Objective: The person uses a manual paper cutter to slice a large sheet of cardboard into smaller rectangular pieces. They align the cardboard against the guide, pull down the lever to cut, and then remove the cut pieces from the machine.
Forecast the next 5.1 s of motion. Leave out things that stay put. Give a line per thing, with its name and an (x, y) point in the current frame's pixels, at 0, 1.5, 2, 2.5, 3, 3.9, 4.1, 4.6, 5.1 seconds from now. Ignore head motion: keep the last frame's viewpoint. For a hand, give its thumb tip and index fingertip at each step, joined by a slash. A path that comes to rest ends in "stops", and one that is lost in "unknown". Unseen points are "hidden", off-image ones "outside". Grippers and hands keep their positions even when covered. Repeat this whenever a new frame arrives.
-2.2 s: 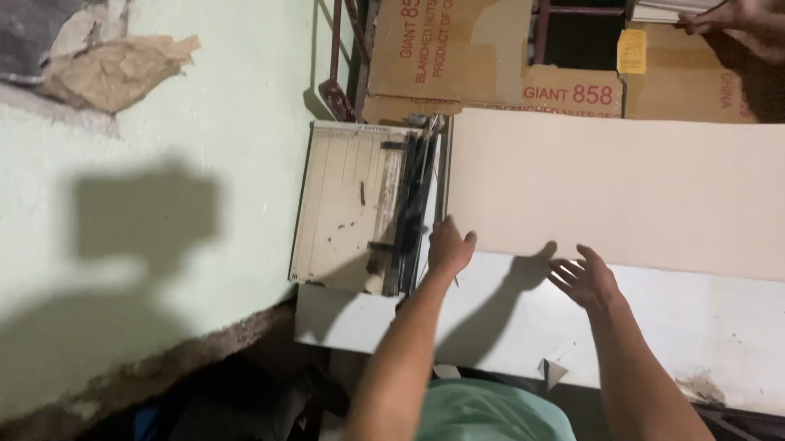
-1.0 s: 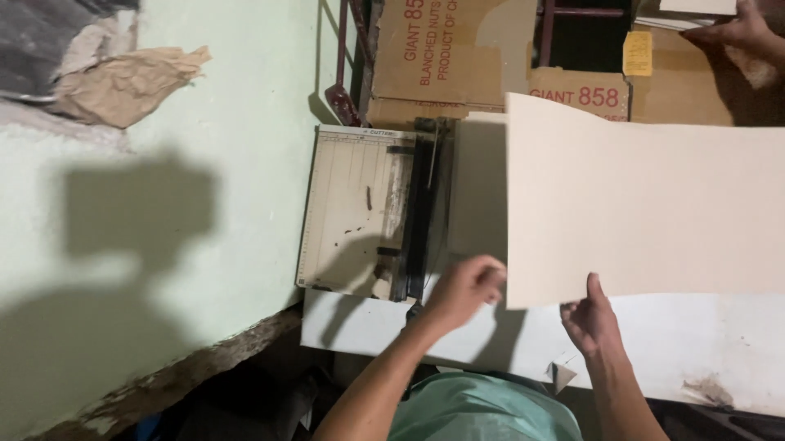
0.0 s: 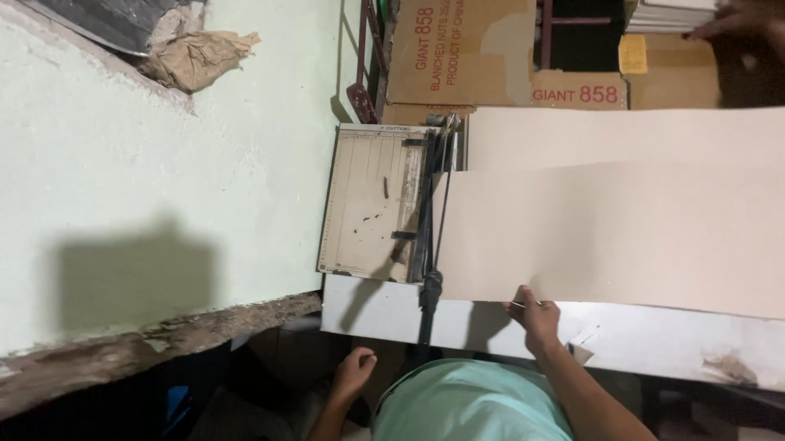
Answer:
large beige cardboard sheet: (613, 236) (585, 210) (570, 198) (578, 199) (628, 204) stops
beige cardboard strip: hidden hidden hidden hidden (425, 211) (371, 212) stops
left hand: (374, 357)/(373, 354) (433, 229)/(436, 190) (429, 239)/(433, 196) (428, 241)/(432, 196) (430, 252)/(434, 252) (399, 267)/(396, 249) (395, 281)/(395, 264) (407, 309)/(410, 299) (407, 348)/(417, 337)
right hand: (524, 285)/(518, 300) (502, 264)/(498, 266) (469, 271)/(476, 272) (423, 317)/(446, 283) (478, 257)/(472, 265) (449, 247)/(479, 243) (463, 256)/(464, 252) (463, 195)/(458, 170) (451, 203)/(447, 181)

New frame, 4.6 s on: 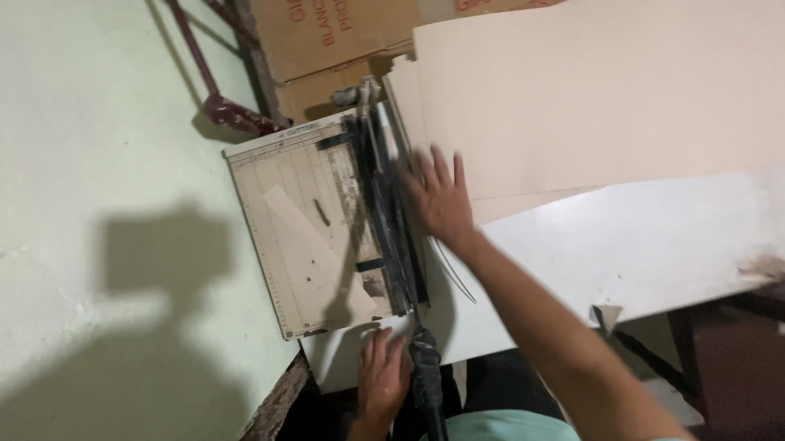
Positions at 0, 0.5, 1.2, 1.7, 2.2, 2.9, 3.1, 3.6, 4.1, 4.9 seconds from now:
bunch of thin cardboard trimmings: (448, 263) (436, 251) (436, 255) (440, 271) (444, 279) (479, 288) (464, 318) (459, 292) (485, 286) (625, 402)
left hand: (405, 355)/(404, 340) (421, 383)/(426, 366) (444, 371)/(436, 348) (429, 367)/(431, 345) (452, 364)/(448, 368) (462, 356)/(463, 367) (478, 352)/(470, 350) (498, 371)/(486, 344) (439, 370)/(437, 349) (365, 368)/(361, 349)
right hand: (419, 194)/(401, 167) (407, 207)/(391, 178) (407, 198)/(390, 170) (460, 282)/(425, 268) (432, 248)/(443, 251) (490, 333)/(498, 327) (476, 350)/(487, 340) (478, 338)/(482, 324) (498, 310)/(492, 315) (628, 420)/(623, 430)

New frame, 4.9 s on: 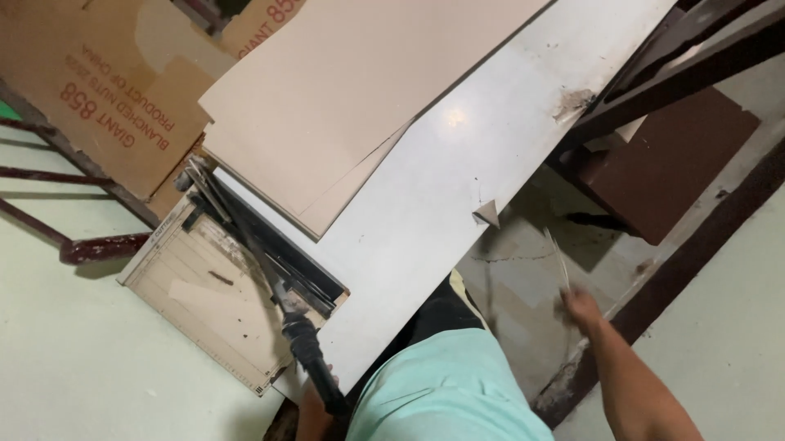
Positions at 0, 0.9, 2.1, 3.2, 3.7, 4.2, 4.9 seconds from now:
large beige cardboard sheet: (362, 80) (362, 80) (407, 136) (434, 141) (439, 139) (380, 88) (376, 125)
left hand: (335, 379)/(329, 366) (328, 380)/(329, 373) (276, 366)/(256, 338) (288, 316)/(261, 295) (293, 309)/(271, 288) (285, 305)/(269, 287) (275, 295)/(257, 278)
right hand: (559, 285)/(565, 294) (388, 149)/(389, 147) (423, 212)/(436, 212) (428, 247)/(435, 250) (422, 248)/(428, 251) (376, 205)/(380, 200) (382, 220)/(387, 217)

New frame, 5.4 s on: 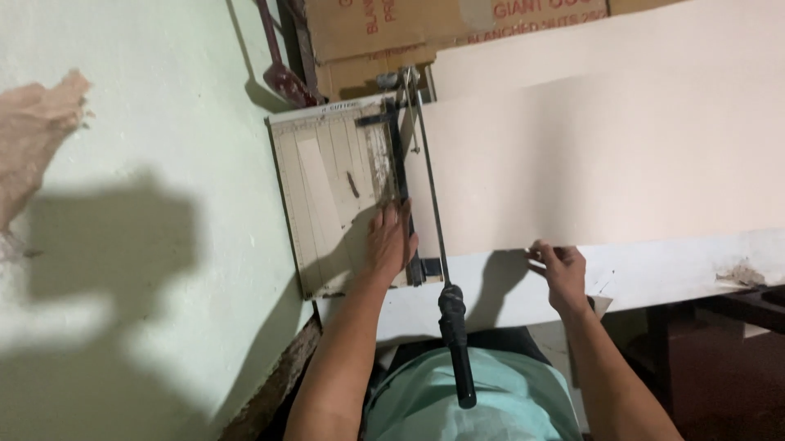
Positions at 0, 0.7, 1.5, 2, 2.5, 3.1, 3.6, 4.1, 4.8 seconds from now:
large beige cardboard sheet: (601, 163) (598, 159) (597, 155) (609, 151) (593, 161) (582, 163) (588, 165) (599, 162) (564, 176)
beige cardboard strip: hidden hidden hidden (424, 195) (360, 199) (326, 200) (326, 200) (326, 200) hidden
beige cardboard strip: hidden hidden hidden hidden hidden hidden hidden (417, 192) (328, 200)
left hand: (416, 233)/(408, 199) (427, 237)/(416, 186) (424, 239)/(412, 182) (412, 226)/(414, 181) (392, 268)/(391, 273) (424, 237)/(414, 185) (422, 244)/(410, 185) (409, 240)/(421, 218) (393, 235)/(392, 221)
right hand: (539, 244)/(538, 243) (538, 242)/(537, 243) (421, 340)/(458, 270) (440, 335)/(460, 285) (519, 241)/(523, 254) (485, 246)/(481, 252) (424, 335)/(455, 281) (476, 301)/(468, 288) (497, 259)/(495, 258)

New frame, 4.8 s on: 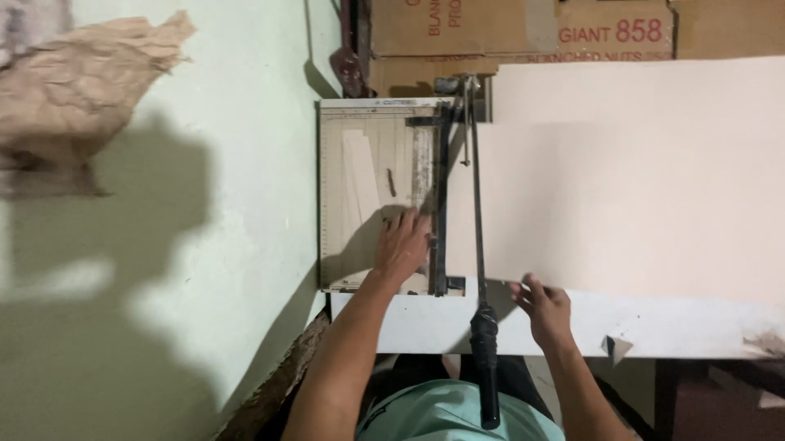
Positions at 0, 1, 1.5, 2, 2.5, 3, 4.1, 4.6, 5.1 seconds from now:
large beige cardboard sheet: (619, 206) (662, 197) (640, 215) (627, 206) (637, 202) (679, 211) (636, 203) (676, 203) (676, 203)
beige cardboard strip: hidden (464, 192) (378, 209) (368, 193) (368, 193) (368, 193) hidden hidden hidden
beige cardboard strip: hidden hidden hidden hidden hidden (460, 201) (356, 212) stops
beige cardboard strip: hidden hidden hidden hidden hidden hidden hidden (461, 190) (458, 205)
left hand: (429, 236)/(429, 221) (449, 261)/(465, 212) (414, 257)/(413, 258) (455, 248)/(456, 199) (451, 252)/(453, 196) (445, 232)/(463, 228) (451, 251)/(450, 196) (450, 253)/(451, 195) (437, 232)/(473, 239)
right hand: (529, 278)/(525, 277) (470, 348)/(489, 309) (549, 285)/(553, 296) (529, 271)/(521, 277) (452, 347)/(479, 303) (516, 316)/(504, 298) (521, 266)/(512, 287) (458, 338)/(475, 300) (526, 289)/(522, 289)

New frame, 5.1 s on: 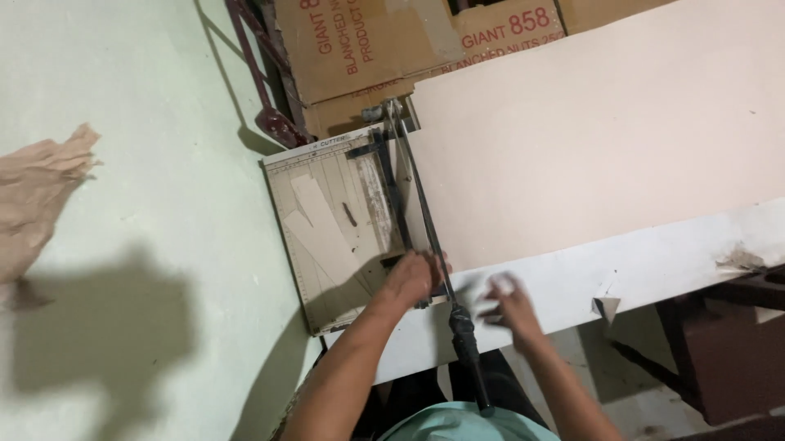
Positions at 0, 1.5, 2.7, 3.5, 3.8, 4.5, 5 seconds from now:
large beige cardboard sheet: (601, 162) (571, 177) (586, 166) (565, 170) (561, 168) (578, 169) (572, 195)
beige cardboard strip: (417, 220) (318, 253) (318, 253) hidden hidden hidden hidden
beige cardboard strip: hidden hidden (410, 219) (318, 255) (318, 255) (318, 255) hidden
beige cardboard strip: hidden hidden hidden hidden hidden (414, 217) (322, 256)
left hand: (406, 251)/(440, 248) (411, 263)/(403, 225) (412, 255)/(416, 261) (425, 264)/(408, 217) (420, 268)/(406, 216) (412, 259)/(419, 249) (372, 299)/(375, 299)
right hand: (493, 280)/(494, 281) (480, 263)/(478, 272) (486, 298)/(487, 291) (479, 261)/(477, 265) (464, 283)/(473, 284) (466, 316)/(465, 295) (501, 279)/(500, 289)

